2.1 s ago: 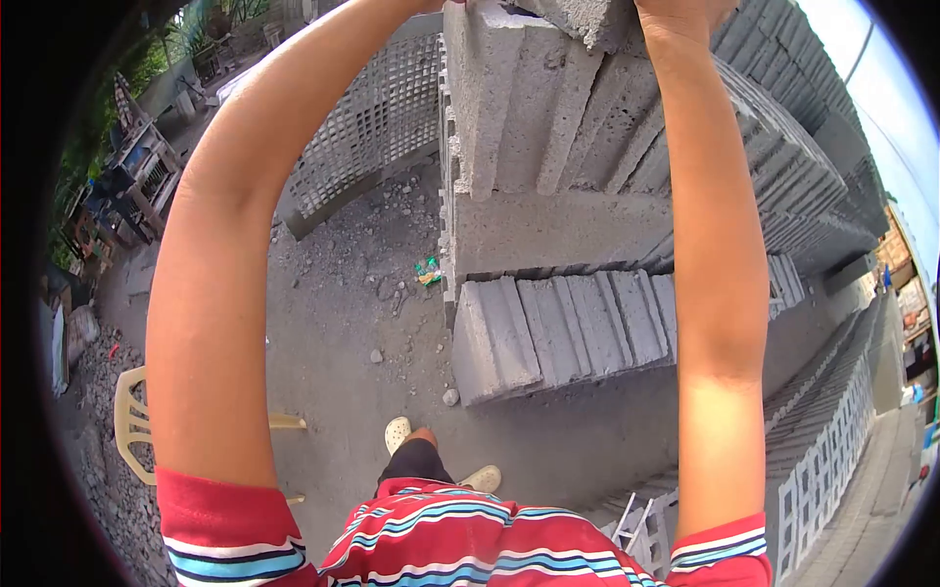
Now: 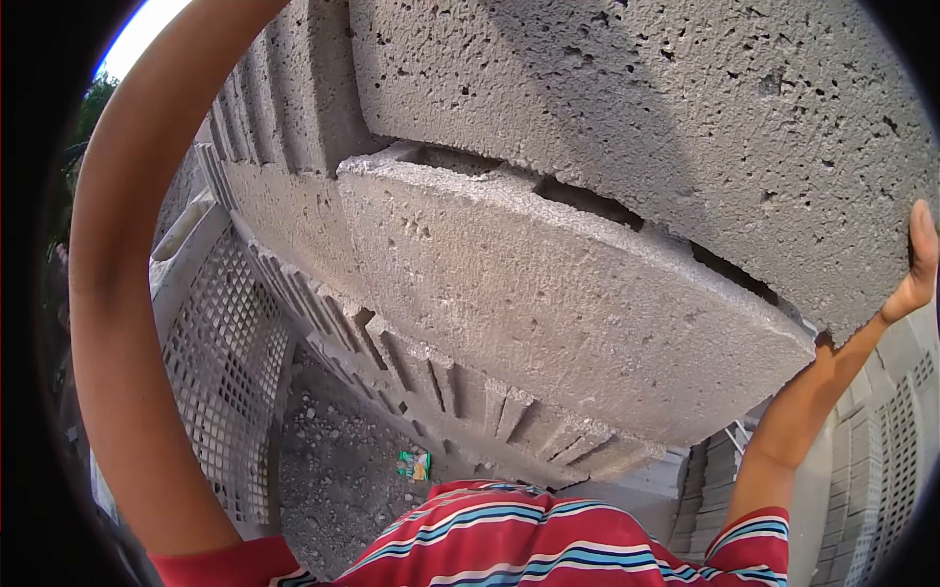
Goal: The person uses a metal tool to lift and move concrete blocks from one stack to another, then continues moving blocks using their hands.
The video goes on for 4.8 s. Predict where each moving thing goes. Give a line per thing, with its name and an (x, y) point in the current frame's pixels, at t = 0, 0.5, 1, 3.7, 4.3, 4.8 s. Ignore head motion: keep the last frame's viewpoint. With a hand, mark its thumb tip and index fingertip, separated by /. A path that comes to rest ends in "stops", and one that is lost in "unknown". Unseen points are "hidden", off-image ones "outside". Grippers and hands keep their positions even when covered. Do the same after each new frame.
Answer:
dark pitted concrete block: hidden hidden (636, 53) (666, 127) (722, 121) (712, 110)

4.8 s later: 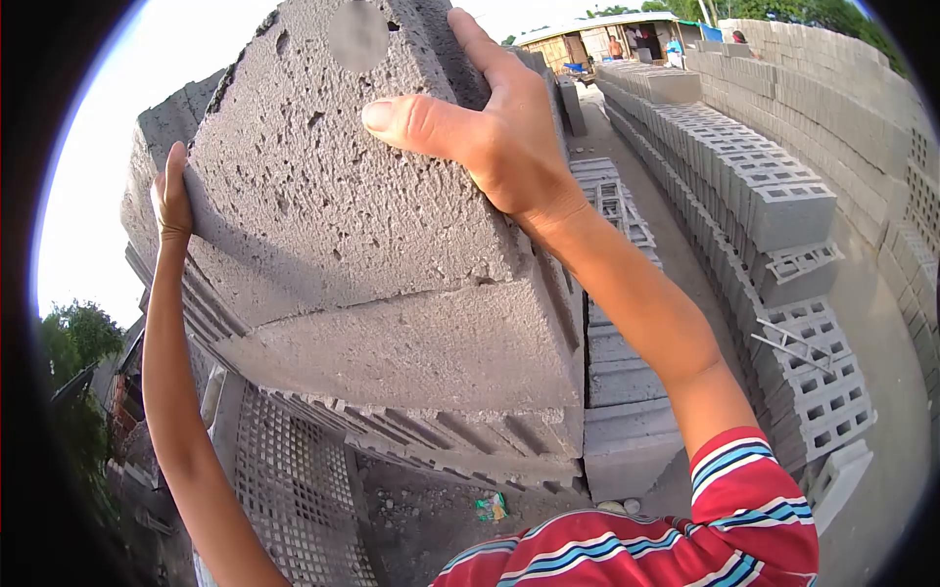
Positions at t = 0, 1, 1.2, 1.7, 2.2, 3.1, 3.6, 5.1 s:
dark pitted concrete block: (352, 176) (354, 182) (354, 183) (352, 194) (369, 242) (340, 195) (337, 203) (317, 164)

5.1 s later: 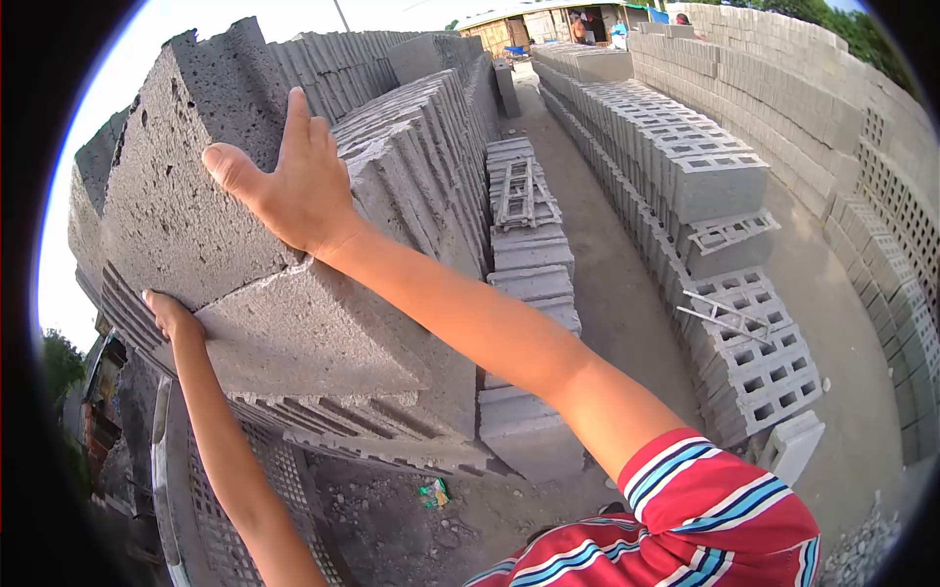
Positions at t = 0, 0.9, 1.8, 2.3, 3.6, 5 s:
dark pitted concrete block: (198, 183) (192, 268) (164, 342) hidden hidden hidden
left hand: (145, 287)/(163, 315) (169, 294)/(170, 311) (416, 564)/(416, 570) outside (698, 231)/(692, 247) (488, 209)/(494, 212)
right hand: (210, 168)/(306, 104) (228, 168)/(302, 167) (506, 397)/(499, 363) (751, 541)/(750, 548) (744, 242)/(731, 246) (650, 193)/(644, 206)

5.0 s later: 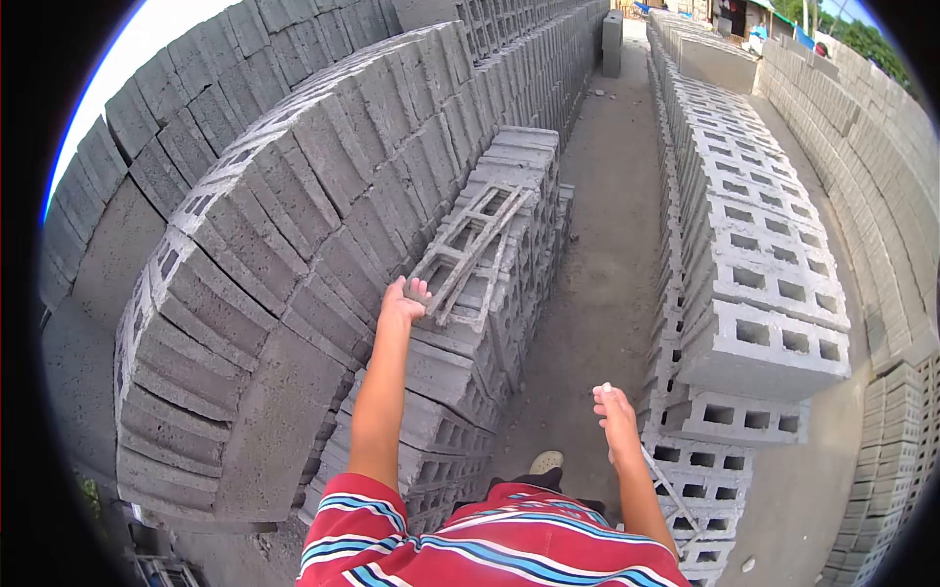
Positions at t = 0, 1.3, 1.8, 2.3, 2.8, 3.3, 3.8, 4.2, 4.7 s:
ladder-shaped metal frame tool: (673, 499) (662, 502) (695, 527) (752, 509) (790, 499) (800, 451) (777, 464) (780, 467) (779, 443)
left hand: (397, 274)/(407, 278) (552, 426)/(537, 412) (667, 536)/(690, 499) (719, 559)/(739, 511) (744, 556)/(769, 502) (710, 340)/(740, 327) (715, 326)/(735, 327) (717, 329)/(736, 331) (712, 328)/(733, 335)
right hand: (604, 387)/(594, 389) (664, 519)/(665, 517) (700, 540)/(705, 534) (775, 544)/(798, 526) (701, 581)/(729, 544) (735, 485)/(749, 484) (709, 457)/(719, 478) (726, 451)/(732, 467) (731, 389)/(728, 436)

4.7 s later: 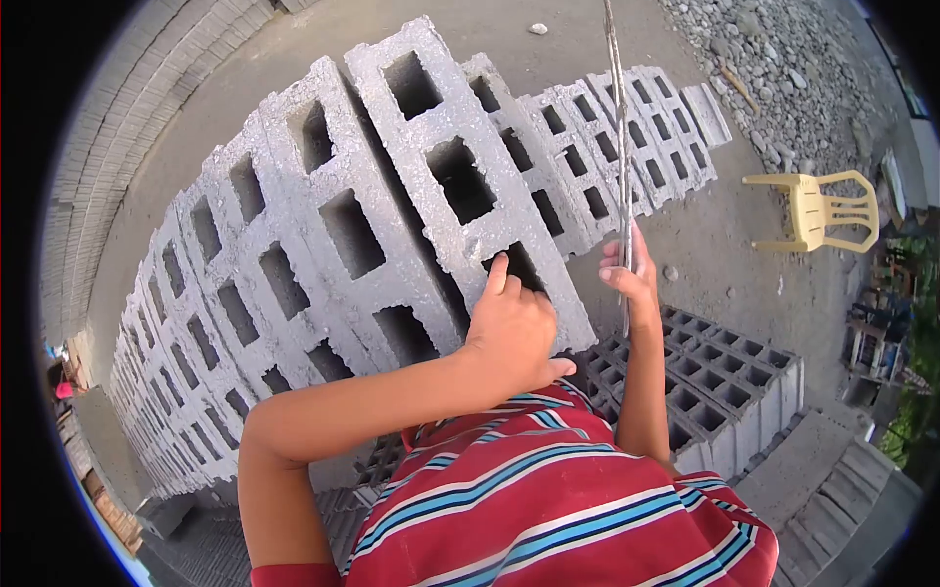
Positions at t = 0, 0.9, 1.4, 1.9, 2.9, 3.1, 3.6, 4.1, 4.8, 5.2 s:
ladder-shaped metal frame tool: (623, 139) (646, 283) (648, 309) (629, 306) (609, 239) (606, 214) (621, 185) (596, 191) stops
light gray three-hole concrete block: (464, 183) (472, 201) (475, 204) (481, 217) (476, 213) (472, 213) (475, 209) (474, 208) (470, 191) (483, 192)
left hand: (564, 368)/(519, 313) (564, 361)/(524, 336) (559, 353)/(527, 337) (552, 361)/(521, 342) (554, 356)/(527, 336) (552, 352)/(534, 331) (555, 349)/(540, 328) (552, 351)/(539, 324) (612, 294)/(575, 266) (626, 314)/(597, 298)
right hand: (608, 273)/(626, 219) (592, 401)/(618, 361) (596, 416)/(626, 382) (579, 427)/(606, 389) (582, 334)/(614, 308) (584, 291)/(619, 271) (613, 247)/(641, 227) (596, 267)/(575, 266) (607, 265)/(562, 265) (620, 270)/(591, 274)

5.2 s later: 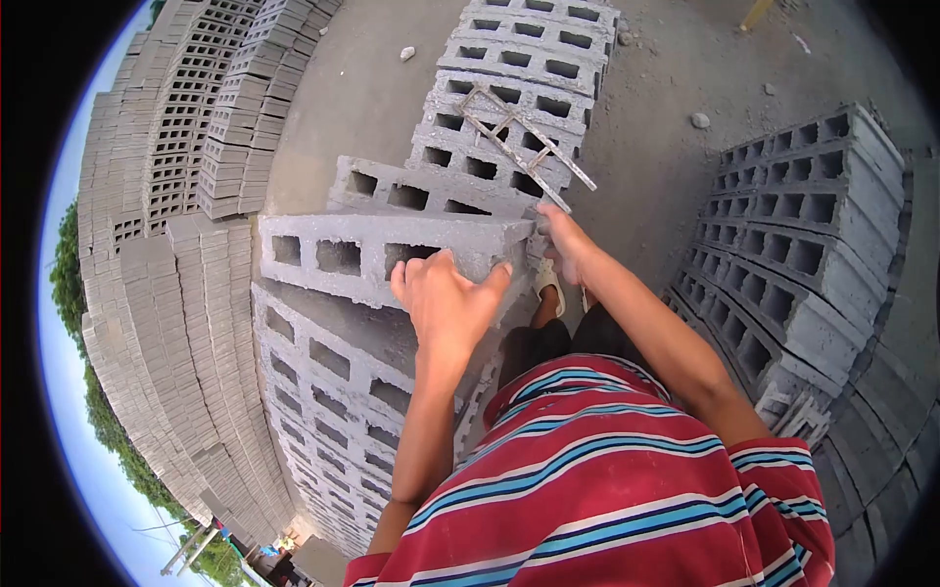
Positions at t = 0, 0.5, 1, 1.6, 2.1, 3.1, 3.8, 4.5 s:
ladder-shaped metal frame tool: (523, 139) (523, 139) (546, 137) (568, 210) (538, 225) (560, 187) (622, 200) (604, 194)
light gray three-hole concrete block: (394, 257) (439, 242) (431, 249) (439, 247) (443, 236) (421, 245) (428, 260) (409, 267)
left hand: (500, 275)/(455, 289) (505, 261)/(457, 274) (510, 260)/(459, 264) (496, 272)/(459, 274) (453, 265)/(444, 254) (423, 275)/(416, 255) (492, 296)/(446, 303) (501, 308)/(454, 330)
right hand: (540, 206)/(541, 224) (559, 204)/(579, 161) (584, 223)/(593, 194) (577, 342)/(586, 289) (568, 345)/(543, 304) (567, 367)/(569, 289) (618, 325)/(613, 272) (622, 306)/(618, 261)

